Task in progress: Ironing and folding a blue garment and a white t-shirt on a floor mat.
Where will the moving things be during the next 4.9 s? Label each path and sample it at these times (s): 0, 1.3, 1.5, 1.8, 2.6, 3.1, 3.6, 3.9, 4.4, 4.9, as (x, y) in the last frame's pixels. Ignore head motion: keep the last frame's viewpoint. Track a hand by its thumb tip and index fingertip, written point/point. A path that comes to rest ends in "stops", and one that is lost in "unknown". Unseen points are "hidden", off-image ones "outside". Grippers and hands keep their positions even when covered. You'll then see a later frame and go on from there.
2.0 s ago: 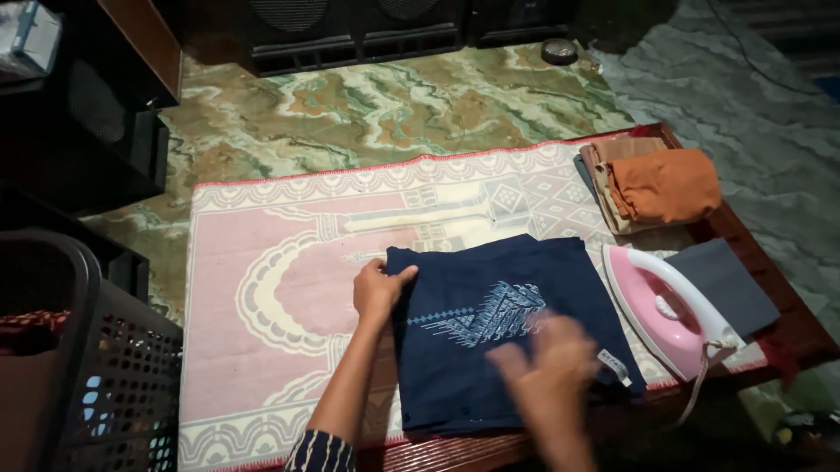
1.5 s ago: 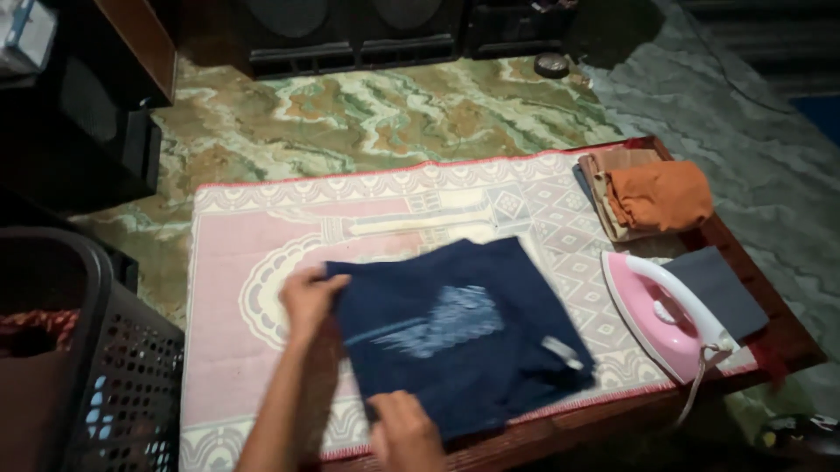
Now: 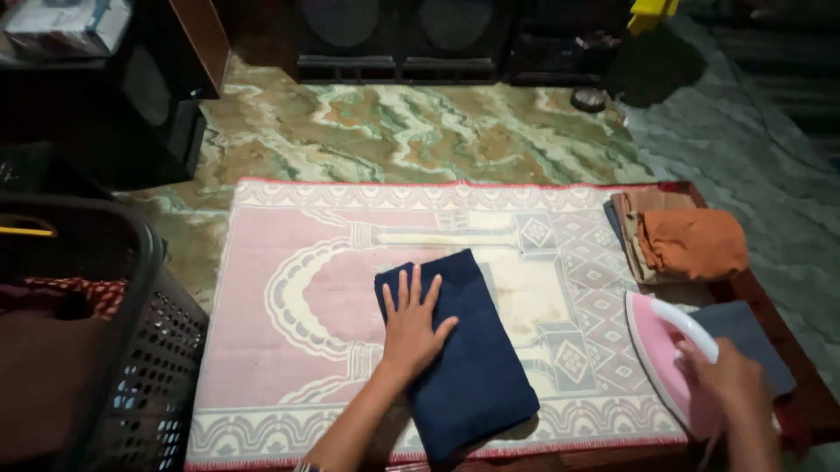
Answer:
navy blue garment: (462, 351) (423, 349) stops
pink and white iron: (679, 361) (440, 396) (416, 341) (424, 331) (468, 309) (488, 346) (484, 407) (457, 346) (434, 383) (405, 328)
left hand: (456, 320)/(440, 278) (415, 418)/(395, 372) (419, 420)/(398, 372) (401, 371)/(387, 339) (417, 315)/(408, 284) (417, 318)/(407, 285) (415, 317)/(406, 285) (408, 316)/(400, 287) (370, 313)/(374, 294) (365, 313)/(369, 293)
right hand: (682, 347)/(709, 359) (446, 393)/(456, 369) (419, 330)/(431, 317) (421, 318)/(433, 300) (457, 294)/(480, 274) (484, 335)/(508, 324) (476, 396)/(503, 383) (452, 337)/(476, 323) (431, 376)/(450, 359) (401, 318)/(417, 297)

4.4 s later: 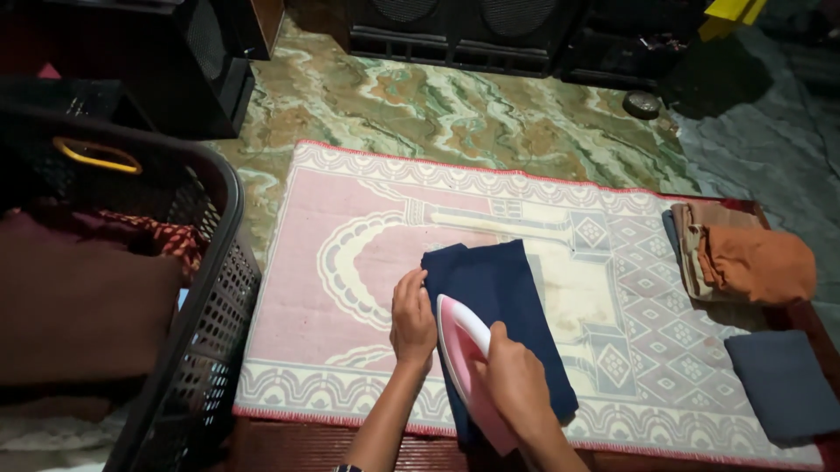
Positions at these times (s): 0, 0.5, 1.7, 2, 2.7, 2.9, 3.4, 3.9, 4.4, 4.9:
navy blue garment: (499, 321) (499, 321) (499, 321) (520, 349) (599, 365) (472, 378) (473, 343) (473, 337) (464, 343) (464, 343)
pink and white iron: (478, 367) (453, 310) (602, 339) (630, 344) (630, 344) (630, 344) (630, 344) (630, 344) (624, 343) (537, 370)
left hand: (419, 290)/(424, 272) (413, 290)/(419, 271) (445, 296)/(424, 266) (473, 289)/(446, 276) (470, 419)/(494, 409) (414, 463)/(434, 451) (431, 310)/(418, 308) (428, 308)/(414, 307) (506, 354)/(504, 314) (429, 332)/(415, 311)
right hand: (474, 359)/(495, 346) (448, 299)/(467, 280) (592, 324)/(627, 314) (526, 300)/(554, 272) (614, 425)/(556, 405) outside/(485, 469) (498, 333)/(503, 341) (507, 319)/(527, 340) (621, 315)/(647, 321) (536, 347)/(557, 346)

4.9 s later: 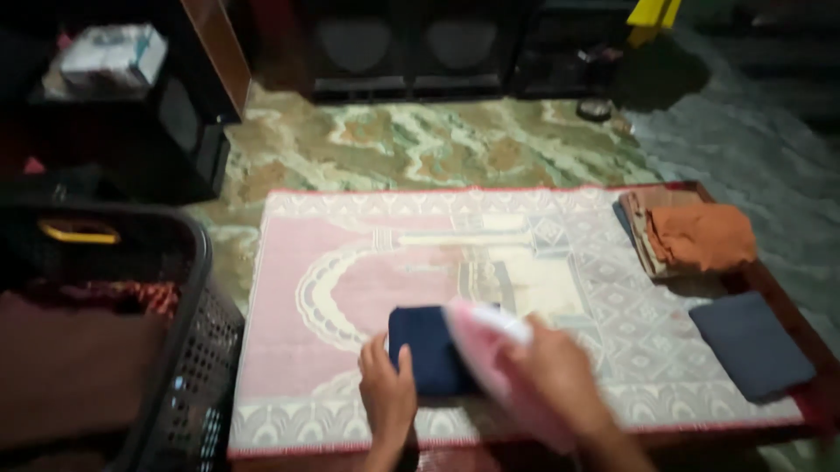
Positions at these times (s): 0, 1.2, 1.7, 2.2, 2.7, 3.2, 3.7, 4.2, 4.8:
navy blue garment: (436, 351) (436, 351) (436, 351) (436, 351) (436, 351) (436, 351) (455, 352) (442, 358) (444, 357)
pink and white iron: (509, 367) (477, 347) (457, 366) (441, 394) (454, 370) (514, 344) (564, 366) stops
left hand: (405, 348)/(391, 330) (405, 364)/(404, 332) (406, 363)/(400, 331) (397, 360)/(370, 328) (408, 357)/(374, 332) (410, 353)/(382, 333) (434, 327)/(415, 321) (454, 406)/(459, 390) (456, 434)/(463, 375)
right hand: (502, 344)/(523, 341) (462, 341)/(486, 322) (441, 363)/(463, 339) (427, 392)/(450, 367) (439, 365)/(465, 342) (497, 331)/(527, 320) (552, 352)/(583, 340) stops

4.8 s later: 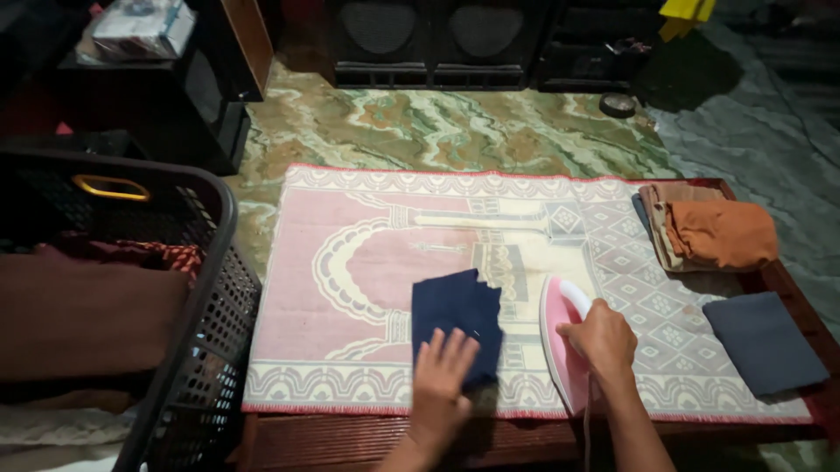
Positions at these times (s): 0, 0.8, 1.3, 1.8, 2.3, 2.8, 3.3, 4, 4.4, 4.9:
pink and white iron: (574, 341) (464, 354) (455, 360) (447, 331) (473, 340) (498, 347) (462, 355) (462, 346) (475, 342) (479, 327)
left hand: (463, 401)/(473, 344) (426, 389)/(416, 362) (422, 393)/(419, 373) (423, 393)/(425, 368) (427, 391)/(436, 377) (427, 393)/(435, 381) (424, 393)/(426, 380) (428, 381)/(414, 369) (432, 386)/(413, 354) (435, 389)/(426, 356)
right hand: (558, 328)/(593, 319) (457, 328)/(477, 328) (440, 334)/(460, 334) (435, 298)/(456, 306) (462, 311)/(484, 315) (492, 318)/(514, 321) (451, 326)/(472, 325) (463, 318)/(464, 317) (478, 313)/(488, 311) (485, 298)/(483, 301)

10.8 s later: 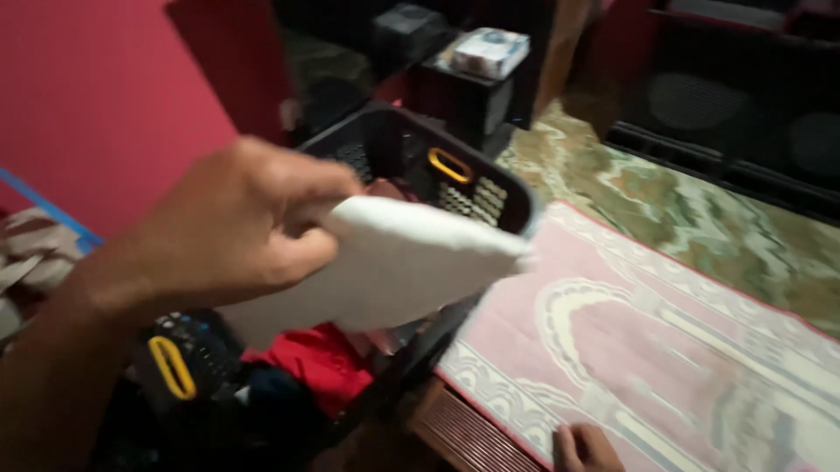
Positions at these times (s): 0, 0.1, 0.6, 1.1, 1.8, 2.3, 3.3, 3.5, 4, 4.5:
white printed t-shirt: (387, 269) (518, 270) (694, 411) (686, 406) (617, 397) outside outside outside (694, 464) (662, 423)
left hand: (313, 234)/(343, 232) (423, 222)/(473, 208) (619, 365)/(632, 328) (620, 422)/(676, 433) (527, 383)/(516, 341) (568, 381)/(577, 359) (486, 425)/(491, 402) (553, 420)/(549, 374) (560, 283)/(568, 293) (556, 297)/(535, 267)
right hand: (561, 428)/(562, 442) (556, 431)/(558, 436) outside outside outside outside unknown

